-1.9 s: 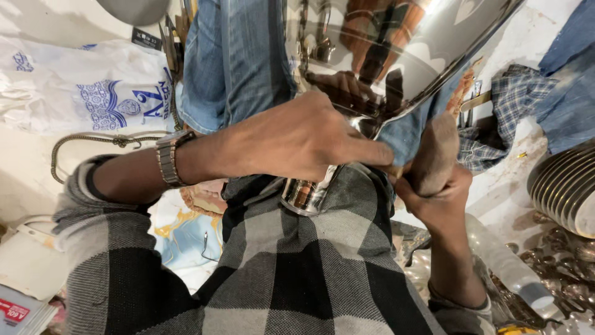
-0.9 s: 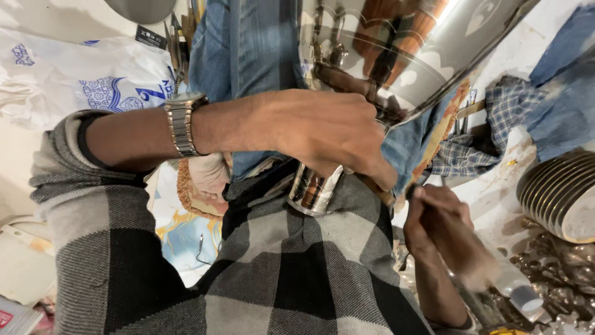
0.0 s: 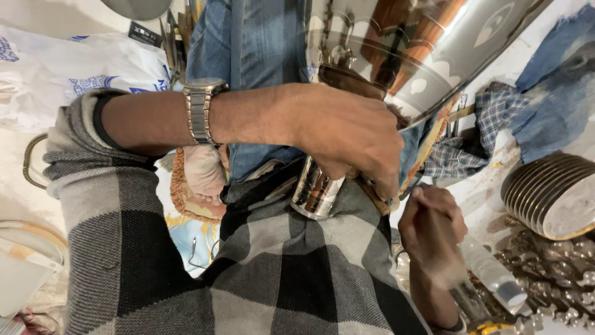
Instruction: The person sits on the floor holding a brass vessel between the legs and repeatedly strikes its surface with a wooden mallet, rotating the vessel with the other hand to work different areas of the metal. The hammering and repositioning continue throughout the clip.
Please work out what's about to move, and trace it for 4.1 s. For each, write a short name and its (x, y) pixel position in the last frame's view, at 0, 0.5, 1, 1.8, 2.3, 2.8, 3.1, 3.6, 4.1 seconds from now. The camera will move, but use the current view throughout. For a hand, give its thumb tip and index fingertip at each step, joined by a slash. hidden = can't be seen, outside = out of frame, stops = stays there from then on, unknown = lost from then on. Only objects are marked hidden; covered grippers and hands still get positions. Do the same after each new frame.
wooden mallet stick: (441, 251) (430, 209) (488, 187) (414, 94) (344, 47) (351, 15) (325, 52) (365, 87) (414, 99)
small metal chisel: (374, 196) (375, 187) (377, 163) (331, 130) (311, 129) (311, 125) (312, 126) (326, 128) (342, 128)
large shiny metal vessel: (400, 56) (404, 52) (406, 50) (409, 37) (390, 70) (380, 66) (371, 95) (393, 22) (410, 20)
left hand: (365, 174)/(392, 198) (359, 146)/(396, 176) (344, 142)/(381, 150) (321, 133)/(338, 120) (316, 134)/(306, 118) (317, 126)/(311, 112) (316, 129)/(306, 113) (325, 126)/(329, 120) (322, 132)/(345, 108)
right hand: (416, 183)/(420, 197) (431, 181)/(436, 190) (450, 181)/(464, 170) (471, 137)/(466, 98) (437, 100)/(434, 70) (400, 66)/(371, 11) (423, 97)/(347, 35) (430, 102)/(349, 50) (479, 137)/(429, 75)

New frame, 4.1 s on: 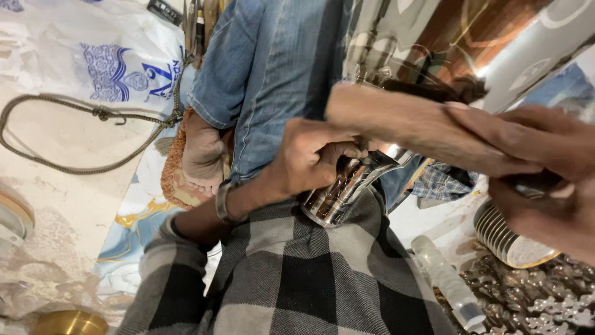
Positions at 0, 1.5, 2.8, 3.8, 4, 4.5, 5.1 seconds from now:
wooden mallet stick: (437, 130) (388, 53) (432, 93) (400, 75) (383, 75) (430, 98) (501, 261)
small metal chisel: (358, 144) (333, 129) (366, 133) (332, 121) (327, 124) (376, 148) (382, 189)
large shiny metal vessel: (442, 56) (418, 88) (447, 37) (426, 36) (422, 29) (452, 43) (442, 67)
left hand: (337, 144)/(365, 126) (334, 140)/(341, 125) (351, 132)/(372, 126) (325, 140)/(337, 121) (331, 140)/(336, 122) (354, 147)/(376, 138) (359, 195)/(392, 184)
right hand: (489, 175)/(460, 113) (488, 119)/(414, 68) (474, 154)/(458, 86) (431, 95)/(369, 40) (435, 96)/(380, 50) (469, 164)/(456, 101) (449, 225)/(474, 218)

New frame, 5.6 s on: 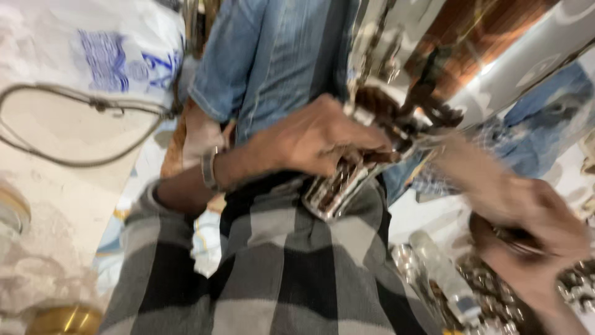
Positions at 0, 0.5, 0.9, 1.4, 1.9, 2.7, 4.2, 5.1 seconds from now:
wooden mallet stick: (476, 177) (485, 73) (441, 91) (492, 176) (458, 238) (531, 216) (416, 119) (480, 210)
small metal chisel: (379, 155) (352, 127) (369, 141) (390, 147) (378, 186) (380, 162) (333, 147) (376, 176)
large shiny metal vessel: (446, 56) (430, 66) (453, 46) (447, 59) (445, 60) (446, 60) (435, 58) (438, 64)
left hand: (335, 177)/(386, 149) (335, 150)/(357, 118) (349, 135)/(374, 127) (348, 159)/(386, 140) (367, 167)/(384, 185) (335, 158)/(384, 148) (331, 150)/(339, 136) (343, 183)/(383, 163)
right hand: (489, 221)/(508, 184) (516, 149)/(500, 68) (490, 148)/(474, 87) (468, 208)/(482, 193) (449, 235)/(468, 227) (468, 228)/(485, 213) (481, 134)/(437, 83) (444, 227)/(466, 206)

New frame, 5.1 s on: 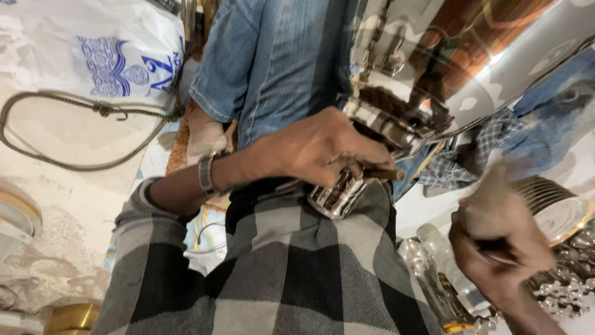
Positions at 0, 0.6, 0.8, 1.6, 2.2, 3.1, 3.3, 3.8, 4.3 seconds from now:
wooden mallet stick: (493, 207) (449, 150) (447, 136) (465, 83) (446, 205) (509, 231) (504, 213) (514, 77) (426, 78)
small metal chisel: (383, 174) (361, 153) (352, 148) (358, 149) (389, 183) (380, 186) (380, 180) (345, 150) (320, 120)
large shiny metal vessel: (446, 56) (445, 53) (450, 51) (434, 75) (451, 49) (456, 51) (456, 49) (434, 46) (444, 33)
left hand: (349, 182)/(390, 161) (343, 159)/(366, 148) (335, 153)/(356, 142) (343, 154)/(359, 138) (351, 173)/(389, 172) (346, 178)/(392, 179) (340, 174)/(385, 171) (329, 156)/(350, 148) (328, 134)/(329, 109)
right hand: (455, 224)/(478, 202) (497, 194)/(486, 143) (507, 176)/(475, 129) (491, 179)/(471, 144) (451, 238)/(471, 212) (481, 227)/(501, 214) (482, 223)/(493, 204) (500, 177)/(489, 149) (479, 139)/(456, 64)

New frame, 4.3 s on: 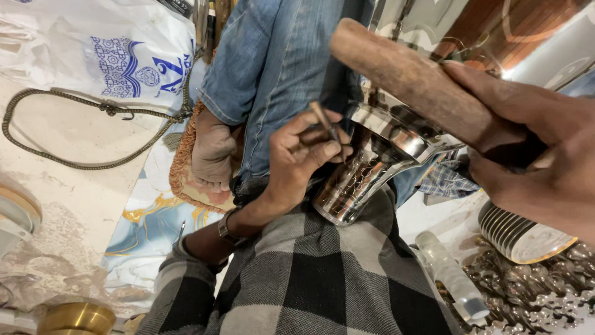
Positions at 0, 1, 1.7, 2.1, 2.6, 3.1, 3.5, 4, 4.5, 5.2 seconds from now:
wooden mallet stick: (432, 93) (537, 245) (464, 198) (538, 163) (485, 173) (414, 172) (404, 170) (429, 176) (434, 176) (415, 202)
small metal chisel: (327, 128) (392, 171) (389, 167) (390, 150) (370, 125) (380, 167) (355, 178) (337, 182) (360, 183) (377, 185)
large shiny metal vessel: (451, 51) (461, 59) (466, 56) (468, 54) (456, 62) (424, 83) (400, 93) (394, 90) (391, 97) (399, 94)
left hand: (335, 141)/(337, 118) (351, 164)/(405, 162) (365, 160)/(407, 157) (370, 144)/(396, 137) (366, 128)/(387, 120) (359, 171)/(388, 159) (336, 183)/(365, 168) (313, 190)/(344, 169) (328, 201)/(368, 178) (337, 204)/(386, 174)
right hand: (480, 153)/(461, 81) (487, 234)/(504, 208) (495, 222)/(511, 209) (509, 221)/(550, 175) (471, 211)/(512, 172) (399, 200)/(436, 173) (399, 205)/(433, 175) (438, 211)/(480, 183) (434, 219)/(454, 197) (397, 235)/(416, 209)

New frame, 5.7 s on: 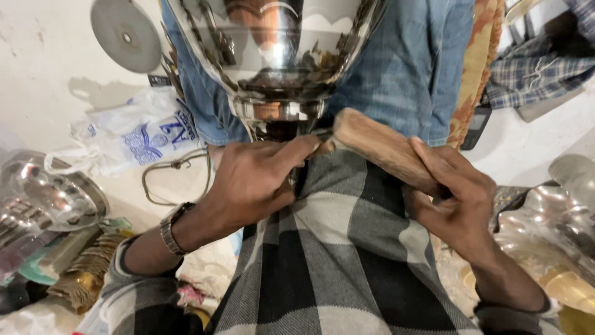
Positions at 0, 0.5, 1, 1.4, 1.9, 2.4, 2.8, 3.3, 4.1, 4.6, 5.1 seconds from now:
wooden mallet stick: (389, 152) (389, 156) (423, 173) (452, 119) (361, 122) (345, 113) (384, 139) (431, 158) (370, 136) (356, 121) (309, 125)
small metal chisel: (321, 148) (332, 156) (336, 163) (307, 145) (274, 153) (269, 142) (324, 142) (333, 154) (282, 157) (272, 149) hidden
left hand: (281, 174)/(313, 141) (288, 139)/(327, 141) (298, 141)/(334, 137) (276, 171)/(302, 138) (270, 175)/(269, 135) (259, 149)/(264, 129) (282, 152)/(319, 130) (286, 136)/(321, 135) (277, 173)/(285, 131) (263, 161)/(268, 131) (259, 160)/(258, 146)
right hand: (417, 193)/(420, 158) (402, 196)/(409, 151) (407, 186)/(416, 170) (413, 169)/(418, 145) (406, 141)/(376, 97) (387, 138)/(362, 91) (389, 170)/(402, 124) (404, 185)/(412, 174) (409, 155)/(399, 118) (404, 136)/(373, 96) (377, 151)/(351, 109)

